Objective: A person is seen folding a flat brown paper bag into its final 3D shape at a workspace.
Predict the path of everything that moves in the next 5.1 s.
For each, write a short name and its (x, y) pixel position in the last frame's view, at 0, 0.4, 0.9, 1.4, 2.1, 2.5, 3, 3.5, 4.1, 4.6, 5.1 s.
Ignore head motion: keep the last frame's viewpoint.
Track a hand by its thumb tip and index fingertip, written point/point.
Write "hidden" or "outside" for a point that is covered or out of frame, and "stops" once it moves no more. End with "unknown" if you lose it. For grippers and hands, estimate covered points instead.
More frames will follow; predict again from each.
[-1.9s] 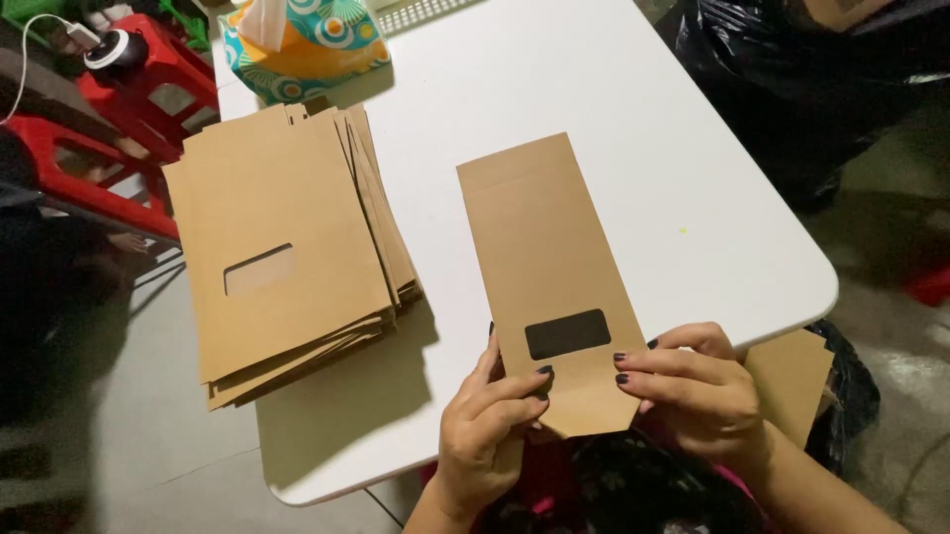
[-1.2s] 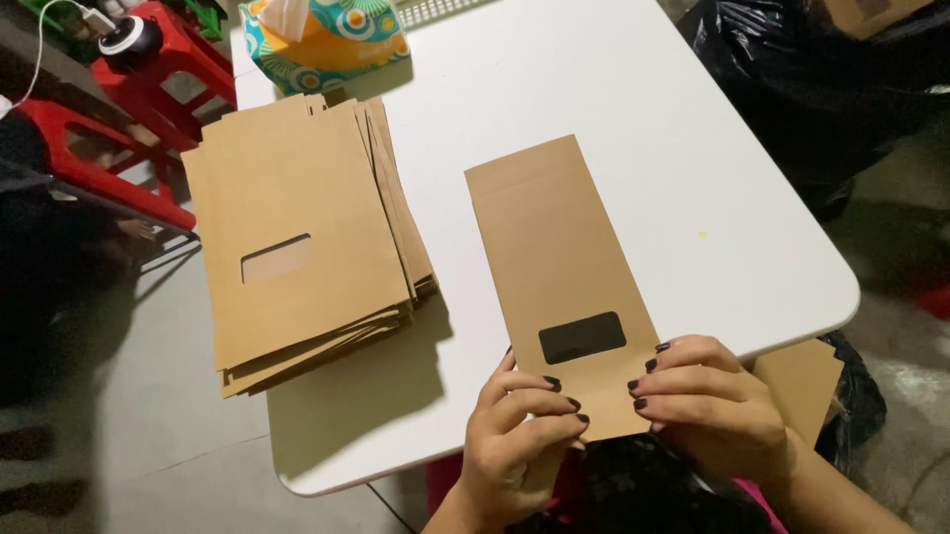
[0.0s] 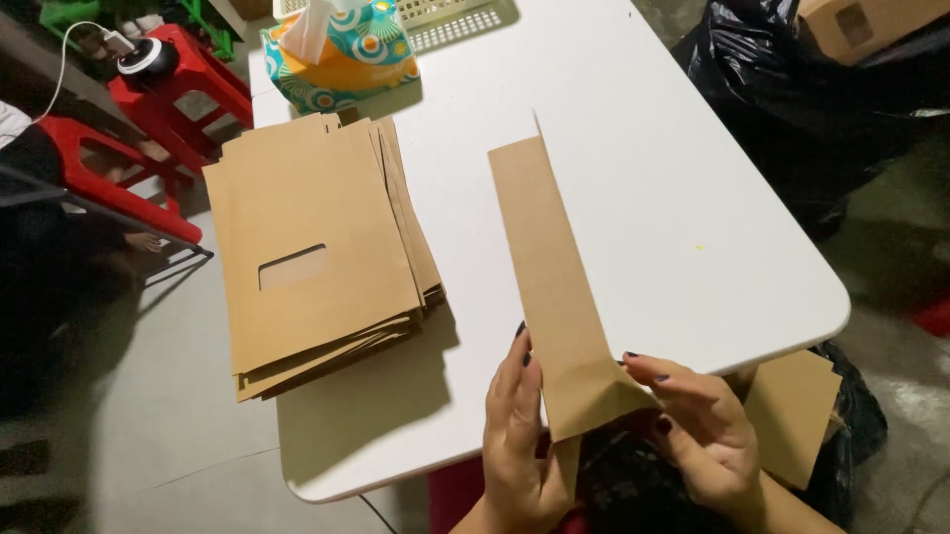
brown paper bag with window: (555, 289) (588, 288) (629, 285) (606, 294) (600, 305) (592, 314) (591, 315) (596, 309) (598, 308) (599, 309) (585, 314)
left hand: (567, 422)/(529, 363) (569, 427)/(573, 397) (578, 414)/(604, 385) (556, 447)/(538, 432) (611, 456)/(622, 414) (621, 468)/(636, 439) (656, 510)/(648, 446) (614, 465)/(600, 396) (692, 454)/(666, 393) (669, 451)/(668, 411) (643, 433)/(650, 420)
right hand: (664, 425)/(660, 387) (640, 427)/(636, 414) (629, 451)/(660, 381) (646, 434)/(643, 372) (624, 440)/(616, 409) (630, 445)/(621, 428) (648, 441)/(635, 414) (717, 418)/(682, 385) (683, 423)/(680, 382) (703, 430)/(677, 395) (671, 433)/(660, 405)

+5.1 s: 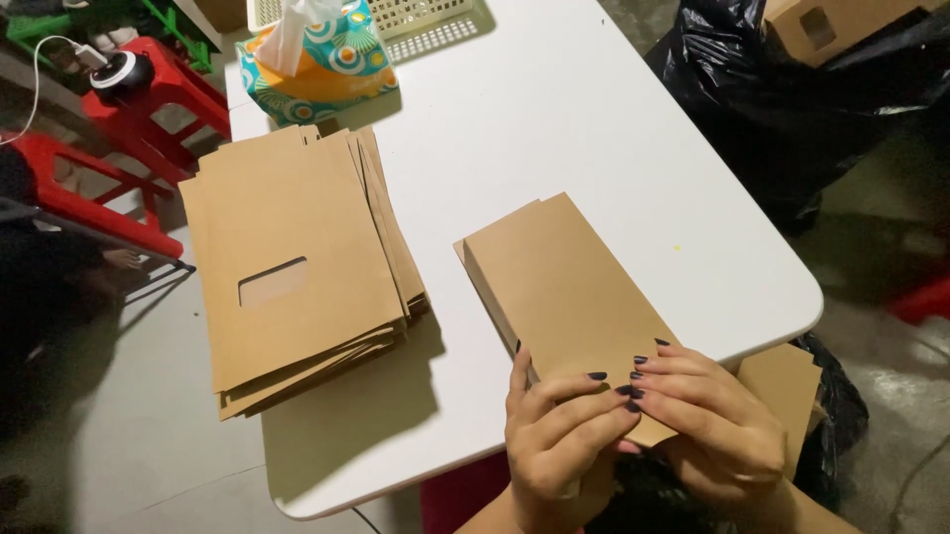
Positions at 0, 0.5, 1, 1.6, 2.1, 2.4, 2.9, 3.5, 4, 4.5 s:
brown paper bag with window: (567, 314) (555, 320) (558, 316) (545, 313) (541, 311) (542, 312) (545, 309) (554, 317) (557, 311) (569, 328)
left hand: (627, 431)/(634, 417) (571, 435)/(584, 437) (524, 440)/(528, 387) (535, 431)/(544, 389) (549, 426)/(556, 409) (545, 433)/(556, 411) (539, 423)/(554, 415) (542, 435)/(568, 445) (583, 476)/(579, 394) (587, 473)/(548, 373)
right hand: (655, 429)/(644, 401) (648, 432)/(640, 395) (687, 410)/(653, 373) (637, 407)/(615, 373) (630, 393)/(613, 391) (622, 422)/(613, 412) (627, 407)/(621, 413) (641, 408)/(639, 419) (675, 440)/(657, 413) (649, 441)/(658, 404)

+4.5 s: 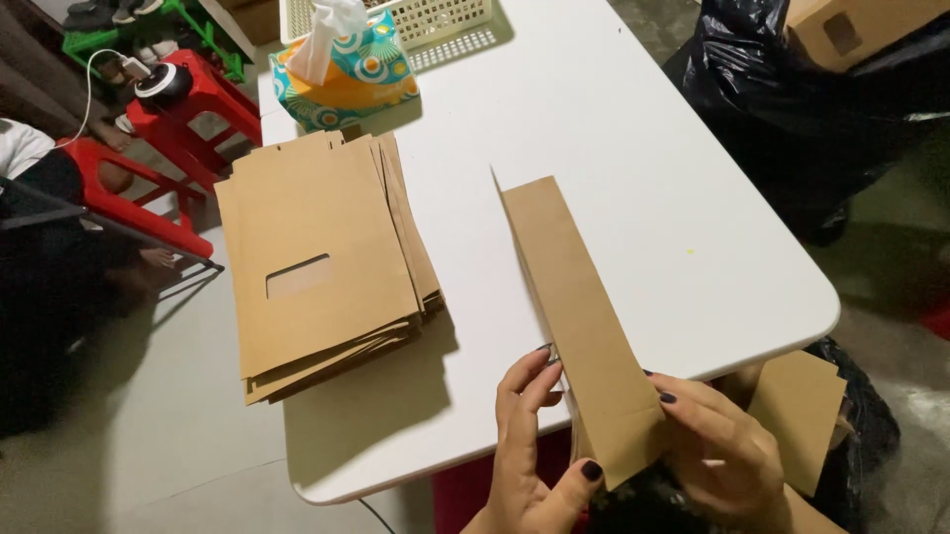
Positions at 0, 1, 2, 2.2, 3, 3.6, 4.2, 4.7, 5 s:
brown paper bag with window: (579, 323) (566, 303) (576, 293) (563, 291) (563, 288) (558, 283) (562, 275) (547, 271) (561, 271)
left hand: (591, 463)/(557, 366) (574, 429)/(555, 414) (554, 418)/(539, 432) (535, 414)/(542, 428) (560, 415)/(539, 438) (554, 406)/(541, 433) (547, 402)/(543, 382) (549, 405)/(528, 435) (571, 406)/(551, 441)
right hand: (658, 440)/(668, 402) (639, 426)/(652, 396) (631, 423)/(634, 415) (635, 405)/(643, 411) (627, 400)/(666, 425) (631, 391)/(640, 413) (623, 391)/(620, 376) (630, 389)/(635, 380) (633, 392)/(642, 406)

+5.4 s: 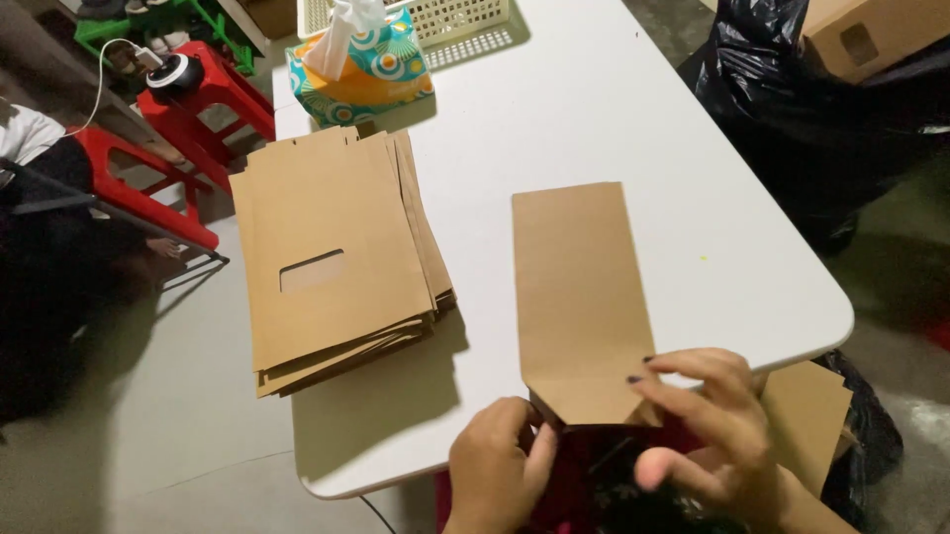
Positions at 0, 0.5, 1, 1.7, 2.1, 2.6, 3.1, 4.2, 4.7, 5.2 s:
brown paper bag with window: (582, 300) (598, 321) (568, 325) (566, 303) (570, 302) (587, 293) (575, 287) (554, 277) stops
left hand: (549, 426)/(530, 435) (583, 451)/(546, 369) (599, 474)/(560, 396) (583, 430)/(559, 426) (578, 425)/(551, 447) (572, 428)/(552, 452) (571, 423)/(550, 453) (560, 434)/(539, 456) (559, 404)/(549, 428) (562, 403)/(552, 433)
right hand: (642, 478)/(642, 386) (686, 441)/(678, 364) (665, 455)/(634, 382) (640, 427)/(641, 395) (644, 422)/(644, 402) (647, 427)/(650, 427) (652, 420)/(638, 401) (649, 411)/(645, 396) (628, 381)/(631, 378) (638, 373)/(638, 385)

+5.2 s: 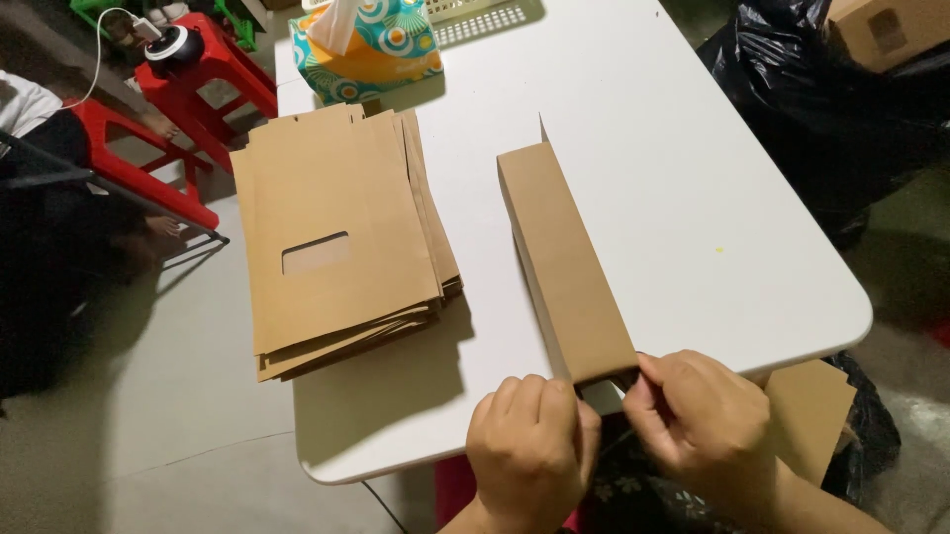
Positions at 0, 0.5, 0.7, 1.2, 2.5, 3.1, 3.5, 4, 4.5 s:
brown paper bag with window: (566, 267) (575, 260) (573, 265) (560, 263) (548, 306) (553, 295) (555, 289) stops
left hand: (568, 394)/(558, 424) (565, 392)/(549, 415) (567, 399)/(545, 414) (561, 398)/(556, 398) (543, 424)/(547, 422) (561, 425)/(576, 423) (569, 415)/(579, 405) (562, 410)/(577, 414) (567, 412)/(582, 415)
right hand: (647, 366)/(647, 377) (634, 381)/(639, 381) (645, 387)/(627, 374) (637, 377)/(634, 350) (645, 410)/(642, 399) (631, 421)/(626, 416) (632, 401)/(612, 406) stops

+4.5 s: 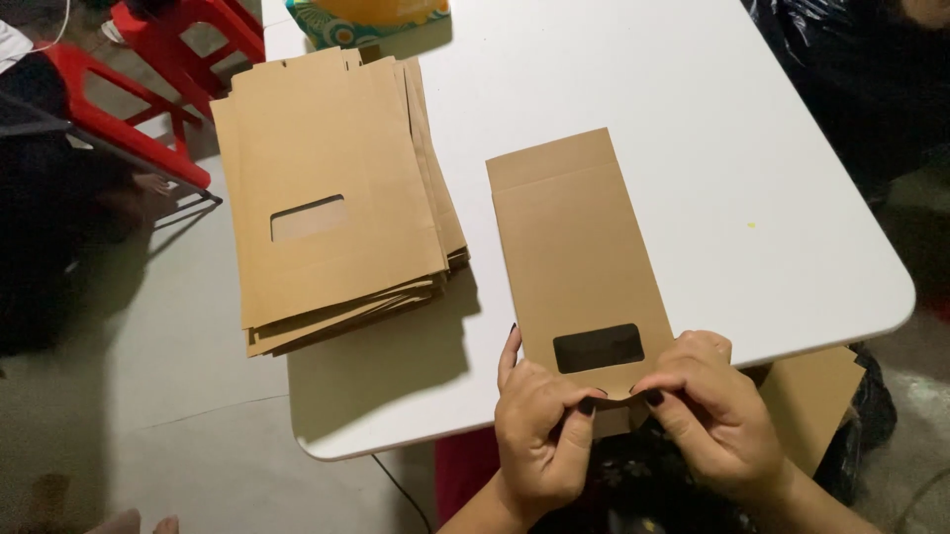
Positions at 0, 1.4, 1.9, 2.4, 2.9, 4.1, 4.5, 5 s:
brown paper bag with window: (577, 264) (588, 267) (592, 263) (600, 257) (587, 244) (584, 231) stops
left hand: (585, 403)/(601, 407) (571, 402)/(582, 439) (595, 422)/(588, 432) (586, 411)/(596, 404) (536, 406)/(531, 419) (573, 369)/(568, 315) (560, 352)/(573, 332) (565, 370)/(576, 346)
right hand: (654, 396)/(636, 399) (656, 393)/(644, 404) (653, 403)/(635, 399) (639, 420)/(650, 438) (701, 384)/(699, 386) (663, 366)/(655, 303) (650, 351)/(656, 312) (657, 346)/(653, 322)

